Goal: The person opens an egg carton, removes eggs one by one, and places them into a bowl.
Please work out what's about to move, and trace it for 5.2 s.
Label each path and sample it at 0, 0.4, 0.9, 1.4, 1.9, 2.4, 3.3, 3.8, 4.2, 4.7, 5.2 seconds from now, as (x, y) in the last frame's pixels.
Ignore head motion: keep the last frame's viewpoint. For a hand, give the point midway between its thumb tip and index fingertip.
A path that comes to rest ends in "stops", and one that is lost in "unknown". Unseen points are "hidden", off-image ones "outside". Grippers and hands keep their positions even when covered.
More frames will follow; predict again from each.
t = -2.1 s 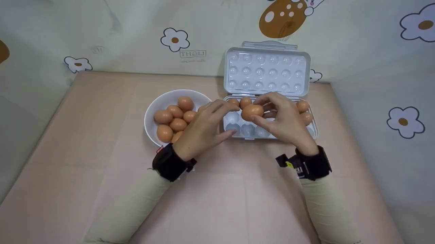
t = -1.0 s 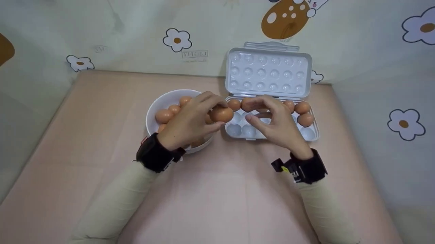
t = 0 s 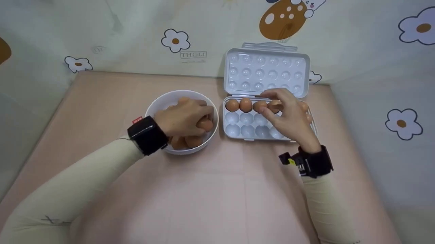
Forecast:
brown egg: (309, 118) (309, 118) (309, 118) (309, 118) (309, 118) (309, 118) (302, 120) (303, 120) (281, 114) (239, 122) (226, 125)
left hand: (203, 129) (203, 131) (203, 132) (206, 129) (209, 123) (219, 134) (238, 155) (237, 151) (231, 138) (226, 126) (227, 126)
right hand: (258, 105) (259, 105) (258, 105) (261, 103) (275, 102) (298, 116) (300, 125) (299, 121) (278, 115) (239, 124) (227, 126)

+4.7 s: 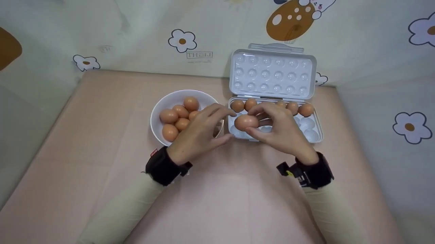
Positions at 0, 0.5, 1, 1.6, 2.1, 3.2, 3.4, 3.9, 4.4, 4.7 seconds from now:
brown egg: (246, 123) (233, 125) (220, 118) (194, 104) (186, 108) stops
left hand: (231, 127) (233, 127) (219, 120) (194, 107) (186, 111) (189, 111) (193, 113) (204, 124) (208, 132) (210, 134)
right hand: (245, 124) (233, 126) (238, 118) (247, 115) (248, 114) (250, 113) (250, 113) (247, 107) (239, 105) (233, 108)

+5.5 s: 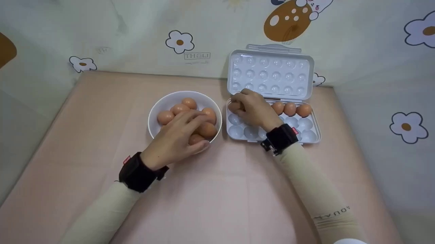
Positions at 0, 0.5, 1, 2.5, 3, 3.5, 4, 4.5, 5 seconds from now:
brown egg: (235, 107) (232, 112) (225, 120) (196, 102) (198, 106) stops
left hand: (206, 132) (211, 126) (219, 124) (196, 104) (197, 108) (199, 110) (201, 110) (202, 109) (212, 121)
right hand: (232, 108) (229, 113) (225, 121) (237, 112) (237, 111) (238, 111) (240, 110) (246, 107) (250, 103)

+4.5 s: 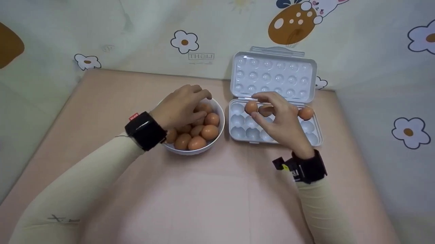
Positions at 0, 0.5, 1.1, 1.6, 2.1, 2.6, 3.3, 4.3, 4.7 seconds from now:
brown egg: (251, 107) (251, 107) (251, 107) (251, 108) (251, 108) (251, 109) (253, 111) (233, 125) (229, 127)
left hand: (205, 109) (215, 120) (216, 128) (214, 128) (213, 129) (213, 130) (214, 130) (220, 129) (225, 129)
right hand: (249, 108) (253, 104) (251, 105) (247, 109) (246, 111) (245, 112) (248, 111) (228, 126) (224, 129)

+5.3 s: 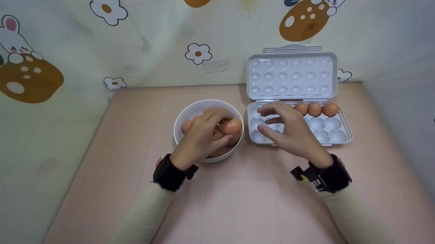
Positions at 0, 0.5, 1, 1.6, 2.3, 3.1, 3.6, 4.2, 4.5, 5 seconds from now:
brown egg: (230, 127) (211, 130) (205, 135) (203, 136) (203, 136) hidden hidden hidden hidden hidden
brown egg: (285, 111) (285, 111) (285, 111) (285, 111) (285, 111) (285, 111) (285, 111) (283, 110) (283, 111) (274, 113)
left hand: (229, 129) (209, 132) (203, 138) (202, 138) (207, 134) (232, 136) (238, 138) (239, 138) (239, 135) (239, 129)
right hand: (256, 122) (271, 110) (275, 107) (277, 106) (279, 105) (282, 105) (280, 111) (280, 115) (281, 112) (271, 114)

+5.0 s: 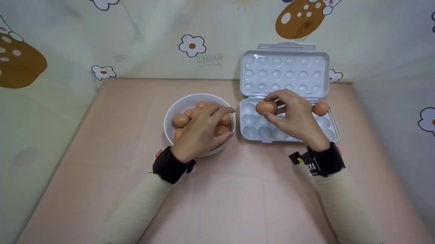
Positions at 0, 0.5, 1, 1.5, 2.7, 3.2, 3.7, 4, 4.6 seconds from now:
brown egg: (266, 108) (254, 116) (243, 124) (237, 125) (208, 117) (210, 121) (210, 122) (210, 122) hidden
left hand: (230, 124) (233, 122) (236, 125) (237, 127) (207, 119) (209, 123) (210, 123) (212, 123) (229, 125)
right hand: (263, 110) (251, 118) (241, 125) (237, 125) (274, 101) (276, 101) (278, 100) (283, 99) (288, 96)

